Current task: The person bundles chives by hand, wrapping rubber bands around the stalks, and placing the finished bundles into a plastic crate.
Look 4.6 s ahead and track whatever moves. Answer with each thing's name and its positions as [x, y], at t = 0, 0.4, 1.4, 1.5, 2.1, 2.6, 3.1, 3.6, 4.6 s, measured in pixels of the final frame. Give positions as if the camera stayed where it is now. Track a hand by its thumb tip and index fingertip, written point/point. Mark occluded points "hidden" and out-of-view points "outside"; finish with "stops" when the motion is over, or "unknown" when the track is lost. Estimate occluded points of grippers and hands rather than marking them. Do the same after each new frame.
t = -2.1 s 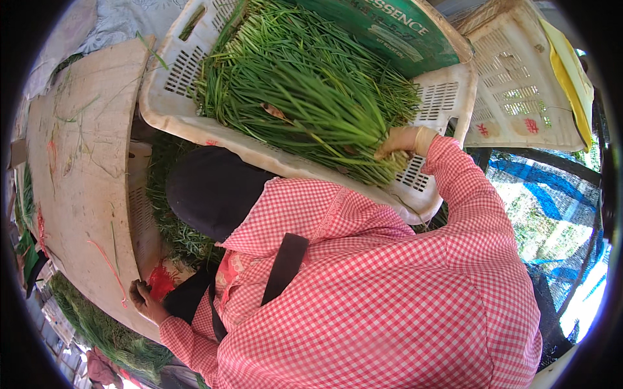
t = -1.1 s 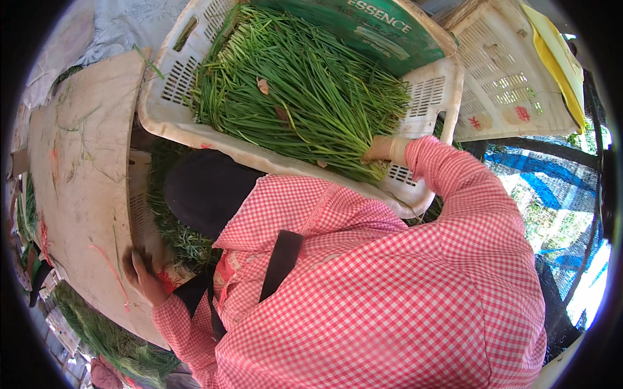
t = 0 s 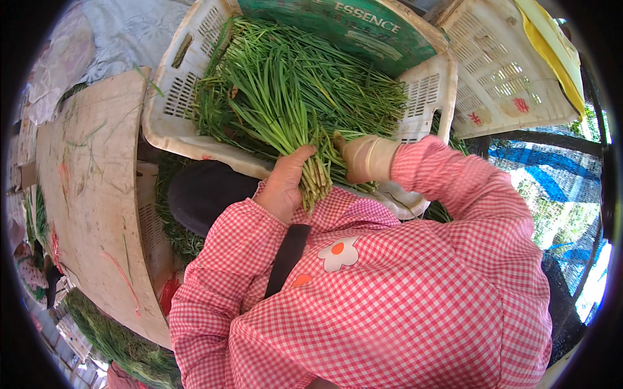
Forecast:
bunch of green chives: [284, 124] [263, 121] [249, 114] [243, 115] [93, 225] [143, 236] [118, 264] [90, 266] [47, 256]
left hand: [316, 145]/[317, 150] [284, 146]/[294, 146] [270, 156]/[287, 147] [259, 158]/[274, 145] [133, 264]/[128, 225] [180, 257]/[185, 236] [183, 289]/[168, 258] [162, 281]/[131, 259] [67, 254]/[44, 254]
right hand: [354, 176]/[340, 132] [366, 162]/[364, 145] [299, 199]/[303, 182] [306, 216]/[313, 197] [318, 165]/[319, 162] [214, 143]/[217, 145] [114, 253]/[123, 232] [106, 284]/[96, 271] [52, 262]/[42, 255]

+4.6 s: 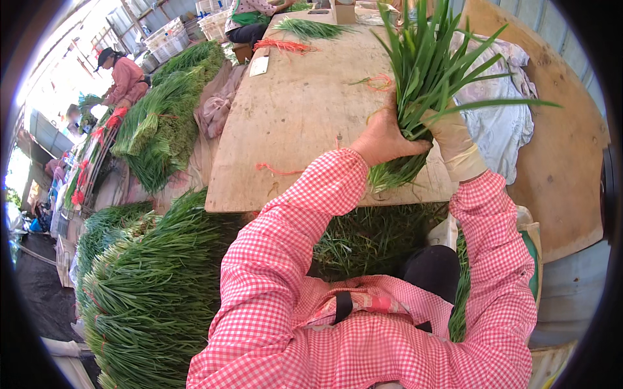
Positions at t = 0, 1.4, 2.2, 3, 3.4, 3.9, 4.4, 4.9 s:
bunch of green chives: [414, 102] [275, 217] [289, 222] [350, 202] [396, 183] [434, 133] [440, 159] [425, 208]
left hand: [428, 147]/[402, 87] [224, 196]/[229, 187] [260, 195]/[265, 183] [366, 249]/[378, 228] [396, 234]/[401, 185] [381, 195]/[363, 158] [382, 216]/[369, 174] [350, 260]/[352, 252]
right hand: [409, 107]/[409, 89] [424, 245]/[410, 252] [428, 216]/[430, 219] [344, 235]/[325, 197] [378, 201]/[375, 180] [439, 105]/[438, 92] [462, 116]/[448, 107] [467, 164]/[461, 163]

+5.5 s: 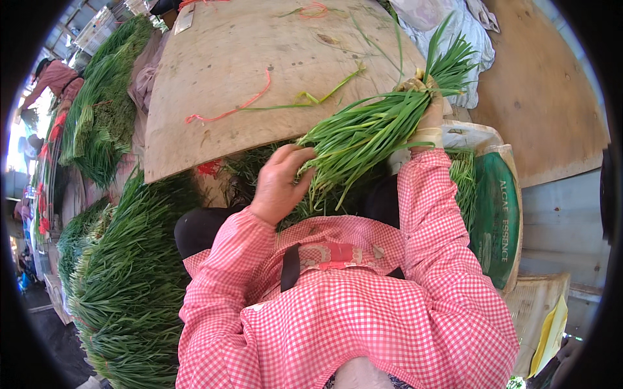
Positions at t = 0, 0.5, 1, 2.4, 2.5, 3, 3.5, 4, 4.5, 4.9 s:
bunch of green chives: [385, 124] [382, 125] [385, 127] [393, 132] [384, 135] [385, 138] [386, 136] [387, 136] [383, 146] [392, 140]
left hand: [309, 169]/[312, 153] [296, 219]/[298, 216] [324, 165]/[325, 164] [284, 199]/[291, 197] [308, 194]/[315, 190] [316, 195]/[315, 195] [316, 179]/[324, 172] [276, 190]/[279, 192] [311, 168]/[316, 162] [289, 178]/[290, 177]
right hand: [430, 78]/[421, 73] [443, 82]/[435, 78] [449, 87]/[437, 81] [453, 91]/[439, 84] [445, 89]/[431, 83] [437, 84]/[424, 79] [448, 90]/[429, 80] [451, 89]/[434, 82] [440, 86]/[423, 80] [452, 90]/[435, 80]

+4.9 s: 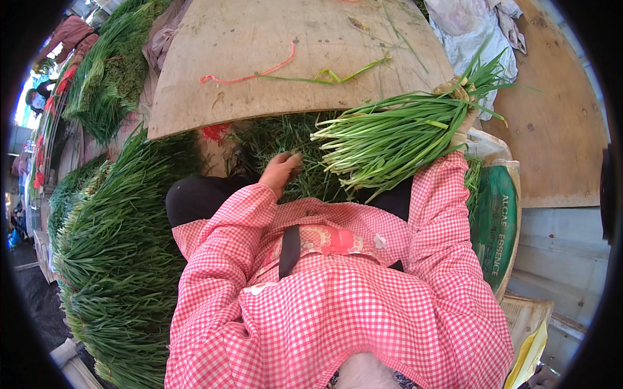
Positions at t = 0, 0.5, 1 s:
bunch of green chives: [409, 131] [388, 122] [393, 119]
left hand: [297, 152]/[298, 152] [301, 147]/[313, 142] [274, 167]/[274, 166]
right hand: [476, 95]/[460, 82] [457, 85]/[442, 77] [461, 94]/[448, 88]

